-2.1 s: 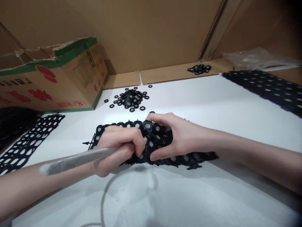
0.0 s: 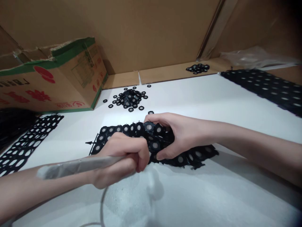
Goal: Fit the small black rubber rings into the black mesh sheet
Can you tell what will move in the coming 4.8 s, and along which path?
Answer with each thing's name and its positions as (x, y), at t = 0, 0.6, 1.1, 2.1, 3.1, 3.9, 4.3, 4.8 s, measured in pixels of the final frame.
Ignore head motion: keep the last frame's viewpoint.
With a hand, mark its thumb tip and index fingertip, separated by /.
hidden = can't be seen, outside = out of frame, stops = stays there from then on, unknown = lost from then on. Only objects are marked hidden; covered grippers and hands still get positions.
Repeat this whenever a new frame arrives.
white tape-wrapped pen-like tool: (90, 164) (101, 153) (91, 115) (101, 118) (103, 122) (94, 134) (94, 138) (101, 138)
left hand: (137, 161)/(135, 173) (139, 163)/(134, 175) (125, 126)/(124, 128) (127, 123)/(128, 126) (130, 127)/(131, 132) (130, 133)/(129, 143) (131, 134)/(132, 145) (133, 137)/(132, 148)
right hand: (157, 160)/(146, 134) (158, 160)/(148, 135) (149, 141)/(143, 127) (142, 125)/(144, 125) (144, 129)/(145, 126) (146, 133)/(147, 128) (146, 133)/(148, 130) (145, 134)/(149, 130)

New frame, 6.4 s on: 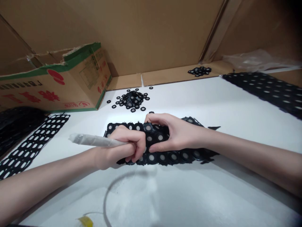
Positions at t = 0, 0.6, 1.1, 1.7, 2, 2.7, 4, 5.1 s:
white tape-wrapped pen-like tool: (105, 143) (94, 160) (85, 154) (96, 149) (94, 151) (97, 153) (105, 143) (107, 122)
black rubber mesh sheet with rings: (158, 140) (157, 142) (157, 142) (160, 142) (159, 142) (159, 141) (162, 143) (161, 147)
left hand: (135, 149)/(134, 161) (133, 146)/(136, 160) (132, 150)/(132, 164) (135, 151)/(135, 163) (135, 152)/(135, 164) (137, 152)/(134, 165) (136, 155)/(134, 164) (131, 124)/(132, 127)
right hand: (149, 151)/(154, 133) (149, 161)/(149, 133) (149, 162)/(144, 133) (152, 160)/(145, 133) (152, 160)/(149, 136) (152, 160)/(149, 136) (156, 160)/(143, 130) (148, 125)/(150, 127)

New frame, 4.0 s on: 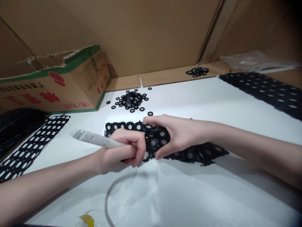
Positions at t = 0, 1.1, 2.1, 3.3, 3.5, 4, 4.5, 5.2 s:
white tape-wrapped pen-like tool: (105, 142) (106, 122) (108, 128) (108, 130) (108, 130) (99, 140) (101, 139) (103, 136)
black rubber mesh sheet with rings: (160, 142) (159, 146) (160, 146) (160, 146) (160, 146) (162, 149) (165, 150) (166, 152)
left hand: (135, 154)/(133, 162) (130, 124)/(131, 127) (133, 128)/(134, 134) (133, 137)/(133, 143) (133, 137)/(132, 143) (131, 136)/(132, 146) (131, 142)/(132, 152) (132, 144)/(131, 152)
right hand: (155, 158)/(142, 130) (147, 125)/(149, 127) (147, 127)/(147, 127) (147, 133)/(148, 133) (146, 133)/(149, 132) (146, 145)/(149, 133) (146, 150)/(148, 134) (146, 150)/(152, 135)

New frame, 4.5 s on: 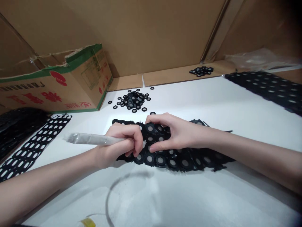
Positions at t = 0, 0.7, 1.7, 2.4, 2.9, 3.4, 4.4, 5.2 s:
white tape-wrapped pen-like tool: (103, 140) (105, 137) (96, 144) (93, 149) (105, 139) (112, 132) (111, 122) (113, 125)
black rubber mesh sheet with rings: (169, 153) (171, 154) (176, 162) (175, 162) (175, 163) (178, 161) (174, 151) (174, 152)
left hand: (134, 144)/(135, 154) (134, 146)/(134, 154) (132, 153)/(131, 163) (133, 153)/(131, 165) (131, 156)/(128, 164) (133, 155)/(133, 158) (133, 125)/(135, 128) (136, 128)/(137, 132)
right hand: (149, 152)/(151, 135) (149, 152)/(155, 136) (150, 158)/(148, 134) (151, 158)/(152, 136) (151, 158)/(150, 137) (155, 160)/(150, 137) (149, 129)/(155, 129) (150, 129)/(155, 130)

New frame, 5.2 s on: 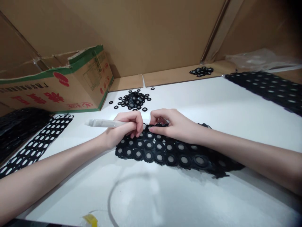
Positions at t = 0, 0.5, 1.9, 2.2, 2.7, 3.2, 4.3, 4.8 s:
white tape-wrapped pen-like tool: (114, 124) (115, 124) (111, 132) (109, 135) (107, 134) (108, 134) (108, 137) (105, 136)
black rubber mesh sheet with rings: (174, 151) (174, 151) (176, 153) (176, 154) (178, 152) (178, 152) (178, 154) (179, 159)
left hand: (137, 128)/(137, 132) (137, 130)/(137, 134) (137, 138)/(136, 144) (137, 135)/(139, 142) (134, 138)/(136, 145) (135, 141)/(134, 147) (136, 146)/(135, 153) (135, 142)/(134, 152)
right hand: (150, 129)/(155, 130) (150, 129)/(153, 129) (149, 137)/(153, 134) (148, 139)/(154, 132) (149, 144)/(154, 129) (150, 144)/(155, 129) (149, 142)/(148, 124) (150, 148)/(142, 124)

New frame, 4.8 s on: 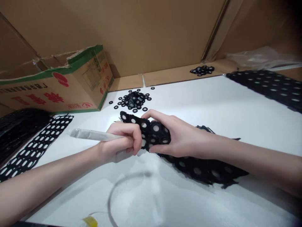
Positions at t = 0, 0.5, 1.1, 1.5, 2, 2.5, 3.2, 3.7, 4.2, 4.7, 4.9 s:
white tape-wrapped pen-like tool: (105, 137) (107, 135) (104, 128) (104, 126) (110, 125) (113, 131) (109, 129) (108, 132) (112, 132) (107, 132) (105, 130)
black rubber mesh sheet with rings: (180, 160) (180, 159) (183, 155) (182, 153) (180, 154) (180, 153) (180, 155) stops
left hand: (134, 143)/(134, 153) (135, 146)/(134, 153) (131, 138)/(130, 140) (131, 135)/(129, 137) (135, 129)/(136, 132) (137, 128)/(138, 136) (136, 132)/(136, 138) (135, 134)/(137, 141) (137, 138)/(135, 146) (135, 134)/(136, 141) (133, 135)/(132, 142)
right hand: (150, 148)/(142, 125) (151, 148)/(141, 124) (152, 152)/(141, 122) (150, 128)/(155, 129) (150, 127)/(151, 127) (152, 128)/(156, 129) (148, 137)/(154, 132) (149, 136)/(155, 133) (150, 137)/(155, 135) (149, 139)/(148, 127) (149, 139)/(143, 126)

